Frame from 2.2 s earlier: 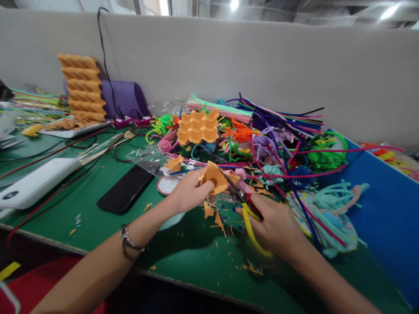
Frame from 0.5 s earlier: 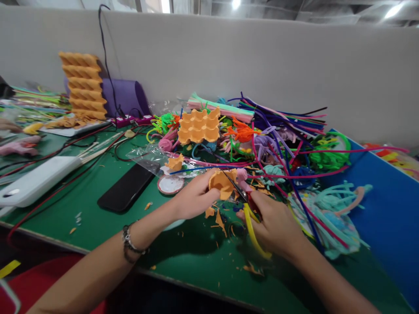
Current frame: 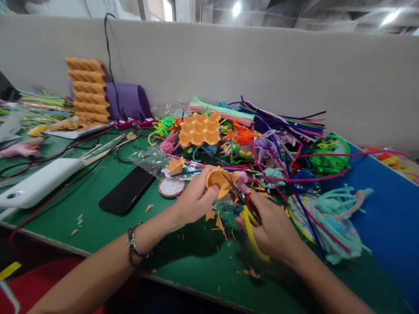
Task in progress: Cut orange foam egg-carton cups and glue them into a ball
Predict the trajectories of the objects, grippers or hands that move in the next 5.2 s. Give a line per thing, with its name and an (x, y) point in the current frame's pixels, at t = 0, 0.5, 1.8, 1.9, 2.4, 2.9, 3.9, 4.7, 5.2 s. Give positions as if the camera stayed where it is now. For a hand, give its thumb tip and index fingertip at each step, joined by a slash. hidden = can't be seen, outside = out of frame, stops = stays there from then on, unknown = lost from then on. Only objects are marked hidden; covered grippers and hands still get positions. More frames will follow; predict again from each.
left hand: (216, 186)/(223, 181) (212, 187)/(217, 185) (227, 196)/(224, 192) (225, 195)/(222, 193) (226, 192)/(221, 186) (219, 189)/(218, 189) (222, 183)/(221, 183) (225, 191)/(222, 192) (214, 186)/(212, 192)
right hand: (237, 209)/(247, 215) (239, 207)/(250, 220) (234, 209)/(246, 218) (236, 209)/(248, 219) (235, 210)/(247, 221) (238, 211)/(253, 223) (237, 208)/(253, 223) (237, 208)/(248, 220) (239, 208)/(255, 222)

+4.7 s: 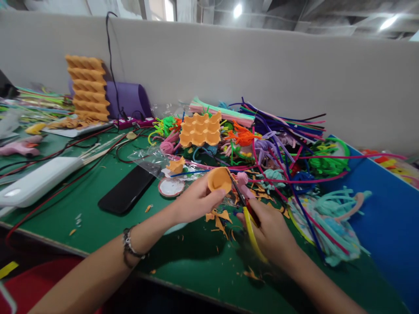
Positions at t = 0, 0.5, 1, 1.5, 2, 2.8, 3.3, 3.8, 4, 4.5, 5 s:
orange foam egg-carton cup: (219, 181) (218, 185) (218, 186) (218, 188) (219, 186) (218, 184) (223, 186) (223, 193) (221, 191) (220, 196) (216, 201)
left hand: (226, 192)/(223, 193) (215, 187)/(213, 192) (215, 181)/(214, 192) (214, 184)/(215, 194) (221, 185)/(222, 191) (218, 175)/(218, 189) (226, 183)/(227, 189) (233, 206)/(238, 180) (230, 200)/(232, 196) (225, 202)/(218, 207) (215, 203)/(211, 207)
right hand: (238, 209)/(248, 221) (240, 210)/(256, 223) (235, 210)/(248, 222) (234, 210)/(247, 217) (236, 209)/(251, 224) (235, 211)/(250, 223) (237, 208)/(249, 222) (234, 214)/(244, 219) (236, 212)/(249, 224) (231, 218)/(246, 226) (229, 220)/(247, 226)

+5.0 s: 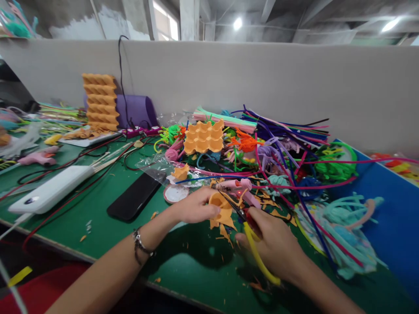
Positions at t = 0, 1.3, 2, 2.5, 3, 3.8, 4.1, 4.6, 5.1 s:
scissors with yellow and red handles: (247, 223) (246, 232) (257, 215) (253, 217) (255, 219) (254, 219) (257, 219) (250, 220) (254, 219)
orange foam egg-carton cup: (221, 208) hidden (231, 186) (228, 189) (229, 194) (227, 195) (224, 189) (225, 195) (226, 195)
right hand: (234, 228)/(252, 234) (227, 240)/(251, 245) (241, 223)/(238, 200) (236, 232)/(241, 223) (239, 223)/(258, 232) (238, 224)/(257, 232) (243, 219)/(260, 231) (232, 234)/(238, 215) (242, 221)/(259, 233)

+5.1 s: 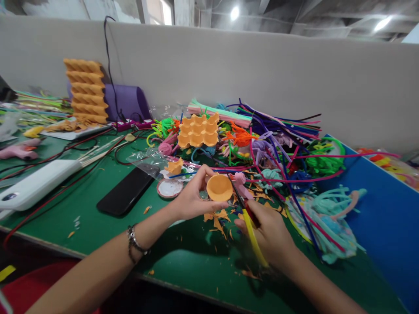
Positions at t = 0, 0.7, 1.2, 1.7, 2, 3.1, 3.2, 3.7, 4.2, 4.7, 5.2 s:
scissors with yellow and red handles: (246, 211) (247, 211) (248, 211) (250, 211) (250, 211) (253, 209) (251, 209) (249, 213) (254, 208) (251, 209) (253, 212)
orange foam egg-carton cup: (219, 188) (223, 193) (220, 186) (219, 182) (217, 180) (222, 181) (223, 183) (223, 188) (219, 181) (213, 182) (209, 190)
left hand: (231, 206)/(214, 183) (227, 212)/(217, 190) (222, 197)/(221, 184) (211, 182)/(218, 183) (208, 177)/(219, 185) (219, 193)/(225, 175) (219, 194)/(227, 177) (215, 195)/(224, 187) (219, 192)/(221, 182) (220, 186)/(224, 177) (207, 202)/(221, 181)
right hand: (234, 213)/(251, 224) (230, 221)/(237, 206) (234, 215)/(251, 224) (237, 210)/(256, 225) (236, 211)/(256, 225) (240, 213)/(246, 215) (237, 215)/(241, 211) (239, 221)/(249, 223) (242, 208)/(256, 220) (239, 208)/(254, 220) (242, 210)/(260, 224)

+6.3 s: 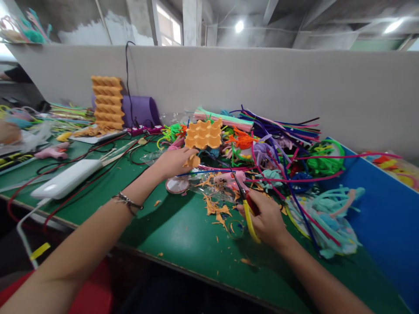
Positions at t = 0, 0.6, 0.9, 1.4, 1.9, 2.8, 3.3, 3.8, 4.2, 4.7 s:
scissors with yellow and red handles: (247, 201) (249, 198) (258, 196) (266, 191) (266, 189) (246, 196) stops
orange foam egg-carton cup: (182, 164) (182, 164) (217, 175) (244, 201) (238, 191) (218, 165) (223, 168) (220, 167) (224, 172) (220, 171)
left hand: (191, 166)/(197, 152) (185, 170)/(184, 168) (220, 186)/(215, 187) (241, 197)/(243, 198) (238, 204)/(245, 179) (225, 181)/(217, 157) (227, 182)/(225, 159) (225, 176)/(227, 162) (231, 182)/(234, 179) (220, 180)/(220, 184)
right hand: (236, 200)/(251, 212) (236, 196)/(252, 208) (245, 198)/(252, 212) (248, 185)/(256, 205) (245, 190)/(254, 201) (230, 210)/(238, 196) (233, 206)/(239, 194) (237, 196)/(242, 206) (237, 197)/(244, 201) (237, 197)/(244, 202)

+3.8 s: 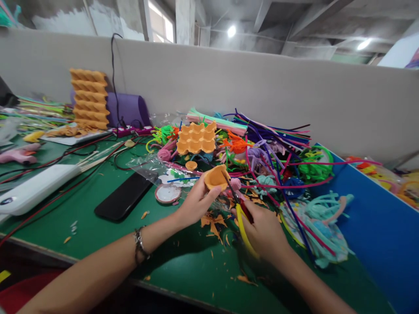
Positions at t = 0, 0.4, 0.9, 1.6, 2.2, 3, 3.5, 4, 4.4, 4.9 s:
scissors with yellow and red handles: (240, 206) (241, 206) (241, 204) (241, 209) (243, 211) (241, 215) (242, 209) (240, 211) (241, 210) (241, 215)
orange foam egg-carton cup: (216, 179) (221, 184) (216, 183) (214, 187) (216, 191) (217, 191) (218, 183) (218, 188) (212, 183) (217, 197)
left hand: (221, 186)/(223, 170) (227, 194)/(231, 190) (216, 190)/(215, 195) (210, 188)/(218, 178) (215, 191)/(218, 187) (224, 201)/(230, 194) (220, 191)/(218, 189) (224, 199)/(226, 190) (219, 193)/(206, 201) (223, 209)/(229, 203)
right hand: (234, 207)/(238, 216) (233, 207)/(240, 211) (233, 208)/(241, 212) (233, 211)/(244, 222) (231, 213)/(244, 220) (228, 215)/(240, 212) (231, 210)/(237, 213) (227, 214)/(238, 217) (230, 211)/(240, 218) (227, 216)/(237, 214)

